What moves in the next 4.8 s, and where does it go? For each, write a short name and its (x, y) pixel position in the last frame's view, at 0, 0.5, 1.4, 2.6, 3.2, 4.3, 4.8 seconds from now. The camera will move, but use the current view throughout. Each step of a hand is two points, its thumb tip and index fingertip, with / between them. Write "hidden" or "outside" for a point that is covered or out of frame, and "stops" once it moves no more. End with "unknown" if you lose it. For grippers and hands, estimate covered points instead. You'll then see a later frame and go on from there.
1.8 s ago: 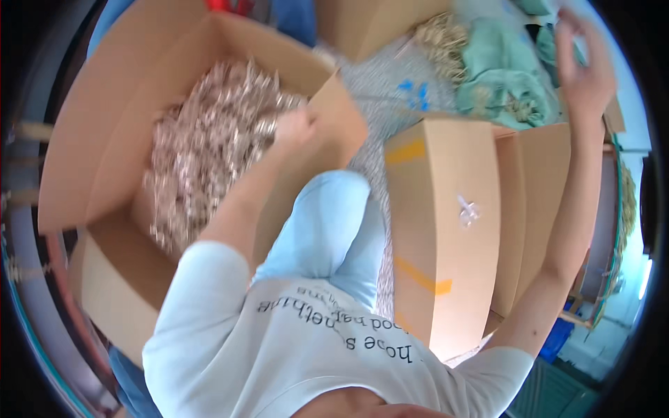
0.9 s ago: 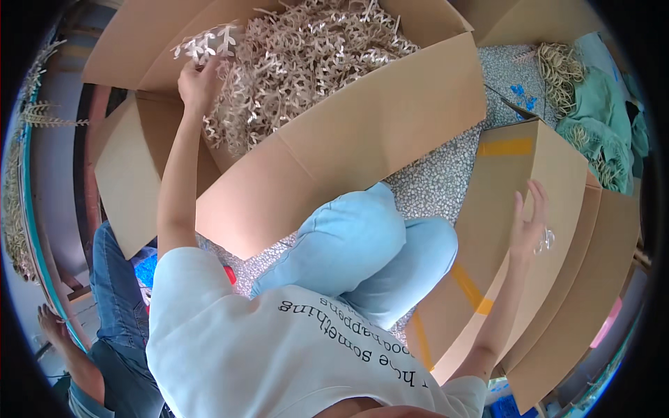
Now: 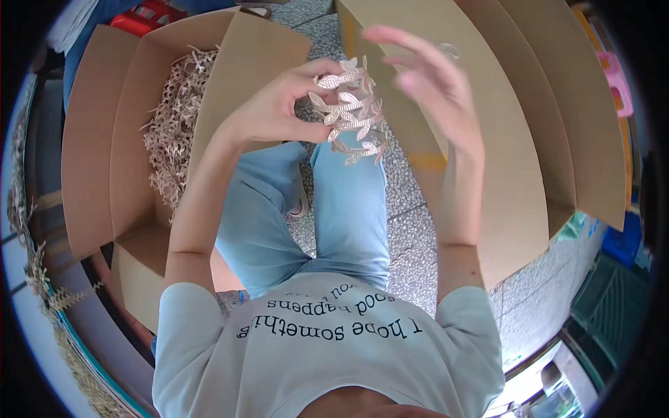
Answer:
beige leaf garland with coiled strip: (353, 108) (341, 92) (373, 92) (382, 142) (431, 109) (362, 178) (500, 248)
left hand: (329, 133)/(344, 108) (351, 65)/(357, 63) (296, 30)/(299, 32) (170, 57)/(173, 53) (167, 26)/(173, 22) (174, 168)/(184, 177) (157, 79)/(170, 60)
right hand: (391, 84)/(383, 39) (361, 78)/(363, 64) (518, 172)/(516, 160) (608, 286)/(606, 287) (607, 299)/(602, 302) (596, 313)/(593, 310) unknown

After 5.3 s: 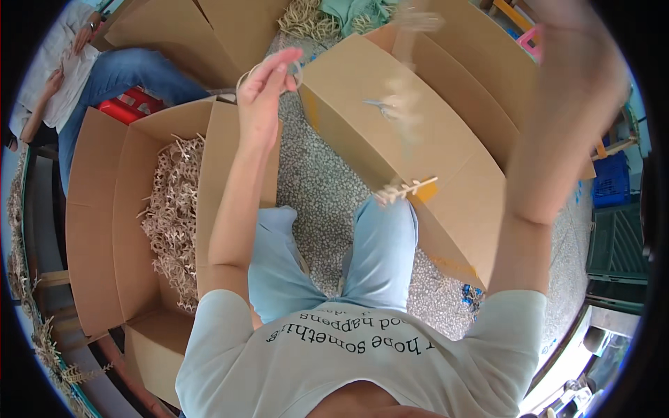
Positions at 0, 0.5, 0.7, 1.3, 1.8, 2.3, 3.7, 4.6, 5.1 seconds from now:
beige leaf garland with coiled strip: (402, 110) (316, 115) (312, 115) (311, 116) (317, 119) (321, 123) (313, 117) (364, 173) (327, 114)
small clear-handled scissors: (386, 107) (386, 107) (386, 107) (379, 94) (348, 95) (362, 117) (417, 126) (410, 127) (410, 127)
left hand: (285, 66)/(295, 51) (316, 126)/(320, 117) (317, 128)/(321, 122) (323, 127)/(323, 124) (338, 142)/(335, 135) (332, 145)/(336, 136) (329, 127)/(332, 117) (292, 107)/(292, 92) (297, 93)/(305, 88)

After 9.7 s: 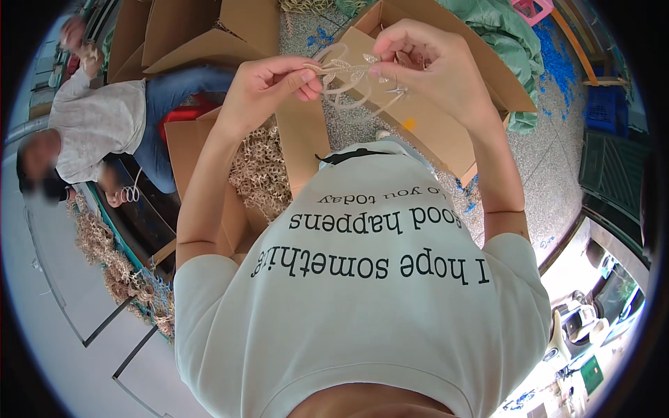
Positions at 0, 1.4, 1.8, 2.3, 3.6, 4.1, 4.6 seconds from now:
beige leaf garland with coiled strip: (348, 77) (352, 88) (360, 75) (349, 76) (364, 69) (364, 63) (364, 70)
left hand: (308, 75)/(320, 70) (298, 71)/(303, 71) (294, 79)/(297, 71) (291, 101)/(296, 94) (321, 102)/(330, 94) (325, 87)/(332, 82) (325, 93)/(330, 86)
right hand: (380, 70)/(384, 57) (385, 105)/(377, 112) (433, 74)/(431, 73) (434, 48)/(432, 45) (421, 46)/(426, 44) (420, 35)/(428, 36) (411, 38)/(417, 39)

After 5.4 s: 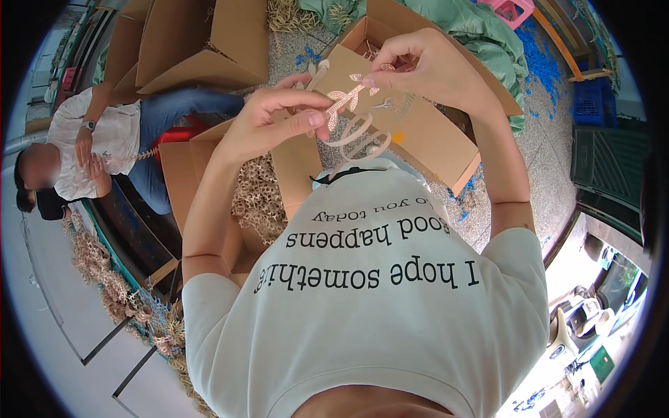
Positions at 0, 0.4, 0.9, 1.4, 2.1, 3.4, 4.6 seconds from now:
beige leaf garland with coiled strip: (349, 102) (349, 107) (345, 117) (337, 109) (338, 107) (326, 112) (327, 116)
left hand: (316, 124)/(330, 114) (319, 130)/(326, 117) (319, 140)/(327, 126) (314, 118)/(320, 114) (304, 127)/(310, 122) (310, 129)/(315, 117) (305, 157)/(312, 140)
right hand: (373, 86)/(380, 80) (379, 95)/(387, 88) (368, 96)/(371, 80) (352, 84)/(349, 82) (370, 90)/(373, 85) (360, 87)/(337, 99) (356, 82)/(342, 71)

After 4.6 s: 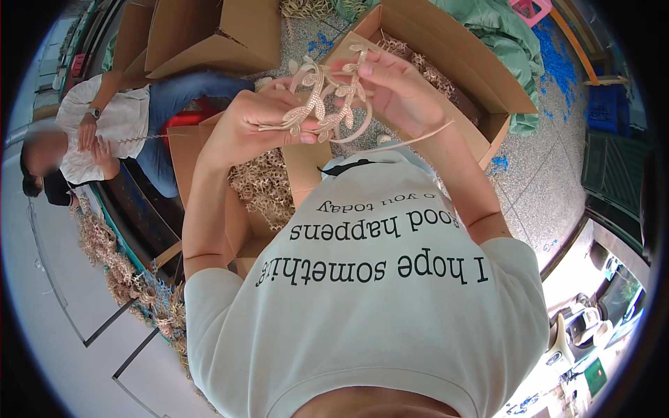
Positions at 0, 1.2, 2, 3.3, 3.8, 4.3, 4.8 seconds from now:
beige leaf garland with coiled strip: (330, 102) (329, 97) (349, 86) (335, 69) (345, 80) (331, 86) (339, 68)
left hand: (307, 143)/(314, 127) (317, 137)/(329, 123) (326, 121)/(327, 113) (327, 113)/(332, 95) (331, 117)/(334, 107) (325, 120)/(328, 109) (325, 106)/(325, 93)
right hand: (362, 68)/(347, 56) (360, 69)/(345, 63) (395, 64)/(381, 48) (343, 78)/(350, 35) (375, 49)/(362, 46) (352, 66)/(336, 69) (358, 67)/(365, 28)

